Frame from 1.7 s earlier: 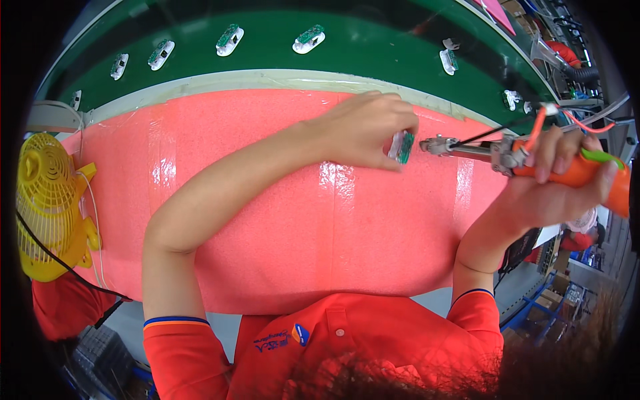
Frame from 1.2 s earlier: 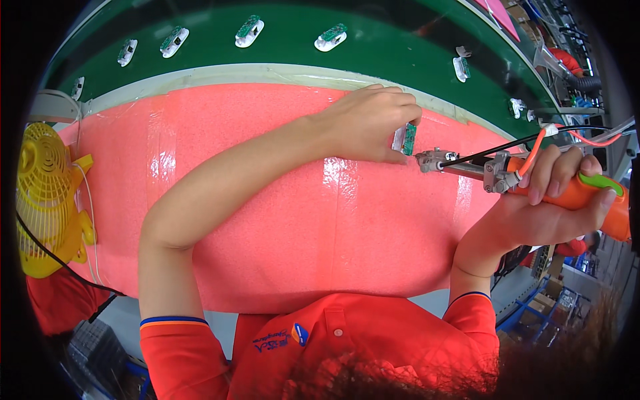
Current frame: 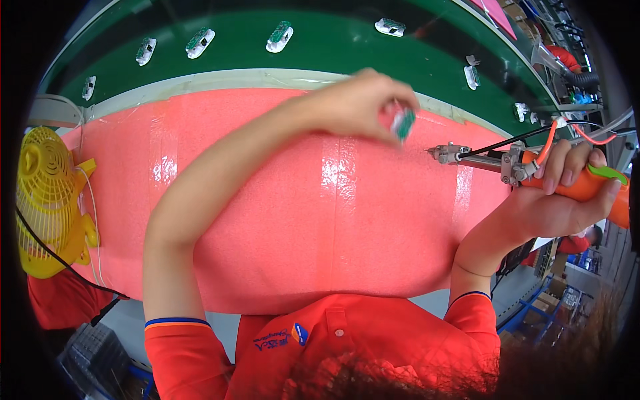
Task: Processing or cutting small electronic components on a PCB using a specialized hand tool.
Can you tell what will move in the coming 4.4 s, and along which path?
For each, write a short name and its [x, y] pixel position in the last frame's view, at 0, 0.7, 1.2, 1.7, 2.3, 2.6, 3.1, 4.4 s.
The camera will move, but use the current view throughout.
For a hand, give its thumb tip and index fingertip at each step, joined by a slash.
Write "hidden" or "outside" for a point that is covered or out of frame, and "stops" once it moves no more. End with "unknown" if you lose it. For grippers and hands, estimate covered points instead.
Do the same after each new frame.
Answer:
orange soldering gun: [540, 170] [527, 156] [547, 177] [527, 170] [535, 166] [538, 167] [531, 157] [528, 170]
green circuit board in white housing: [402, 123] [402, 154] [404, 133] [401, 133] [402, 87] [439, 62] stops
green circuit board in white housing: [280, 36] [280, 36] [280, 36] [280, 36] [280, 36] [366, 57] [402, 148] [399, 137]
left hand: [395, 140]/[409, 107] [393, 174]/[412, 142] [395, 151]/[407, 120] [394, 151]/[406, 121] [390, 91]/[403, 63] [366, 79]/[372, 50] [390, 163]/[412, 136] [399, 155]/[404, 124]
right hand: [613, 192]/[589, 154] [601, 162]/[572, 137] [616, 195]/[595, 156] [607, 194]/[583, 152] [608, 187]/[584, 147] [610, 194]/[590, 151] [605, 179]/[582, 142] [612, 197]/[585, 157]

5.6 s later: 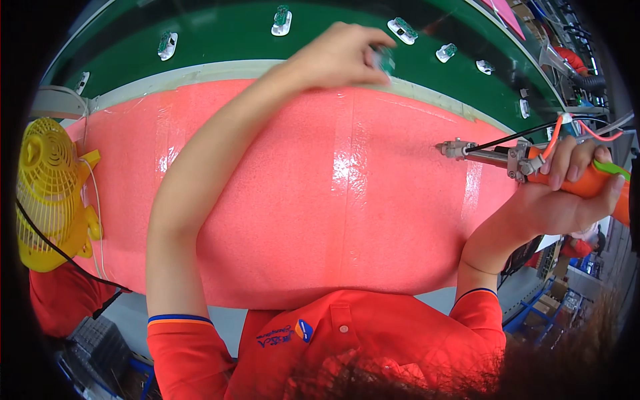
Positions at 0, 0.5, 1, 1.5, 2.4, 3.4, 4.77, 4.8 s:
orange soldering gun: [545, 167] [540, 161] [534, 150] [548, 177] [531, 163] [540, 157] [538, 171] [538, 171]
green circuit board in white housing: [381, 61] [413, 150] [414, 150] [412, 129] [412, 129] [439, 62] stops
green circuit board in white housing: [282, 20] [282, 20] [282, 20] [282, 20] [282, 20] [416, 146] [415, 133] [415, 133]
left hand: [382, 86]/[386, 55] [401, 168]/[422, 140] [401, 170]/[420, 140] [407, 147]/[418, 116] [403, 141]/[421, 116] [400, 165]/[420, 136] [405, 150]/[417, 120] [405, 150]/[417, 120]
right hand: [617, 186]/[597, 156] [612, 178]/[588, 146] [604, 150]/[577, 129] [622, 207]/[605, 169] [606, 179]/[581, 148] [611, 174]/[587, 142] [612, 192]/[590, 154] [611, 191]/[589, 154]

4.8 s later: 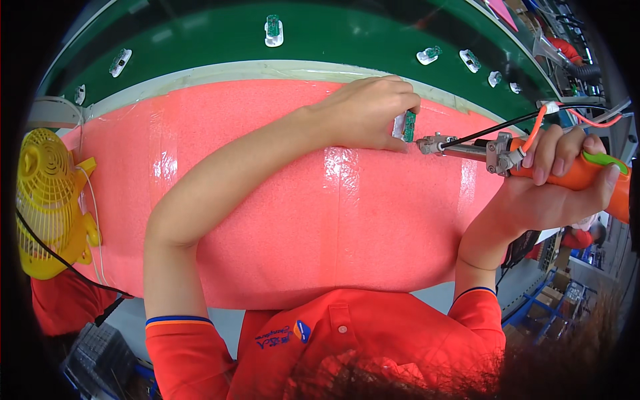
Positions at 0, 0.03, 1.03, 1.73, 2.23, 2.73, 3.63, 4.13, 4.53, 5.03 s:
orange soldering gun: [533, 160] [533, 160] [546, 171] [549, 176] [551, 178] [544, 173] [533, 161] [524, 155] [533, 151] [548, 156]
green circuit board in white housing: [404, 126] [404, 126] [406, 133] [408, 134] [407, 134] [406, 134] [405, 135] [403, 135] [414, 119] [436, 51]
green circuit board in white housing: [273, 30] [273, 30] [273, 30] [273, 30] [273, 30] [273, 30] [273, 30] [273, 30] [273, 30] [419, 127]
left hand: [398, 145]/[409, 114] [398, 145]/[408, 114] [413, 151]/[432, 126] [420, 154]/[423, 148] [421, 155]/[424, 150] [414, 152]/[415, 149] [408, 140]/[425, 125] [400, 142]/[417, 130] [401, 122]/[427, 106] [407, 137]/[423, 108]
right hand: [611, 179]/[586, 140] [611, 178]/[585, 140] [622, 206]/[605, 155] [627, 214]/[609, 161] [628, 215]/[608, 164] [625, 211]/[607, 154] [617, 188]/[594, 137] [607, 175]/[580, 137] [612, 175]/[586, 137] [620, 175]/[596, 136]

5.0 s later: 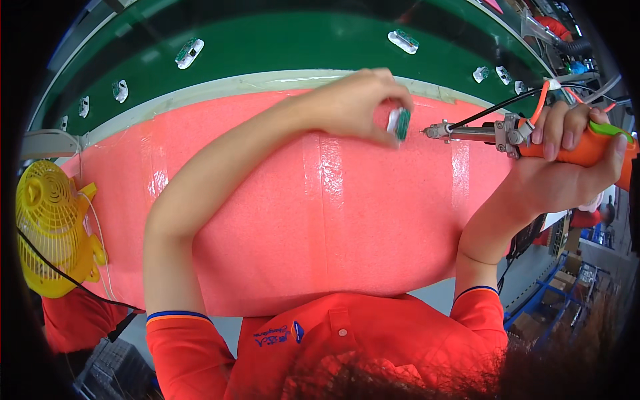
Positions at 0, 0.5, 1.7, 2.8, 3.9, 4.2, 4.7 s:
orange soldering gun: [537, 138] [519, 120] [516, 136] [518, 139] [514, 136] [526, 143] [527, 144]
left hand: [390, 134]/[404, 102] [388, 153]/[405, 119] [388, 138]/[401, 110] [389, 138]/[401, 109] [388, 138]/[402, 109] [402, 142]/[416, 129] [398, 135]/[411, 134]
right hand: [620, 150]/[589, 109] [604, 120]/[568, 89] [607, 141]/[572, 106] [611, 149]/[579, 110] [610, 149]/[574, 111] [616, 165]/[590, 119] [620, 174]/[593, 119]

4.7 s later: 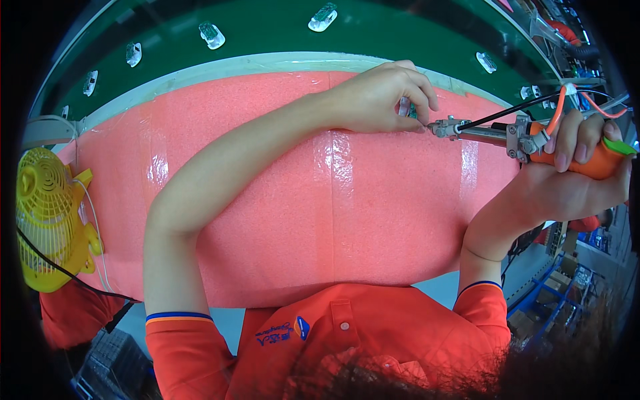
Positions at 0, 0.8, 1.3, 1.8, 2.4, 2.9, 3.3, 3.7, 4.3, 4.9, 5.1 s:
orange soldering gun: [542, 142] [533, 137] [524, 134] [549, 134] [555, 134] [543, 119] [536, 112] [532, 100] [532, 132] [530, 128] [545, 129]
green circuit board in white housing: [407, 108] [408, 117] [408, 117] [436, 69] [427, 36] [446, 37] stops
green circuit board in white housing: [322, 17] [322, 17] [322, 17] [370, 27] [426, 106] [419, 121] [420, 122] [420, 122] [416, 107] [419, 108] [406, 45]
green circuit board in white housing: [211, 35] [211, 35] [211, 35] [211, 35] [211, 35] [211, 35] [211, 35] [211, 35] [211, 35] [211, 35] [252, 45]
left hand: [411, 125]/[423, 124] [406, 128]/[425, 118] [400, 126]/[420, 119] [371, 38]/[380, 10] [415, 125]/[427, 95] [408, 141]/[425, 108] [408, 140]/[426, 107] [409, 139]/[428, 105] [406, 125]/[415, 98] [408, 124]/[417, 99] [401, 57]/[399, 24]
right hand: [627, 181]/[606, 126] [623, 162]/[591, 110] [611, 146]/[580, 110] [624, 157]/[599, 112] [625, 154]/[602, 114] [617, 138]/[588, 99] [608, 117]/[578, 84] [597, 96]/[570, 72] [622, 141]/[589, 98] [606, 137]/[576, 106] [621, 153]/[601, 112]

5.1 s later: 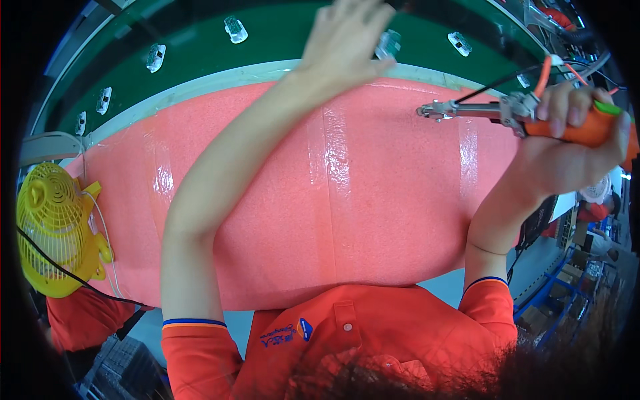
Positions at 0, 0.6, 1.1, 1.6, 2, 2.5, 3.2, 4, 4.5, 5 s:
orange soldering gun: [538, 117] [532, 116] [524, 101] [536, 134] [524, 127] [540, 125] [534, 118] [526, 109] [521, 128] [512, 124]
green circuit board in white housing: [388, 45] [417, 22] stops
green circuit board in white housing: [278, 51] [412, 129] [413, 130] [406, 111] [404, 111] [391, 55] [397, 13] stops
green circuit board in white housing: [235, 29] [235, 29] [235, 29] [235, 29] [235, 29] [235, 29] [404, 125] [405, 124] [398, 110] [398, 110]
left hand: [392, 58]/[387, 24] [406, 153]/[414, 119] [405, 151]/[411, 119] [396, 128]/[409, 99] [393, 128]/[405, 102] [389, 72]/[392, 35] [392, 144]/[415, 112] [392, 143]/[405, 110] [390, 127]/[398, 95] [390, 128]/[398, 96]
right hand: [620, 135]/[594, 92] [613, 125]/[583, 85] [592, 87]/[561, 68] [626, 151]/[598, 105] [615, 136]/[583, 98] [623, 144]/[598, 101] [618, 134]/[589, 93] [605, 111]/[575, 78] [621, 154]/[592, 103] [607, 131]/[570, 94]

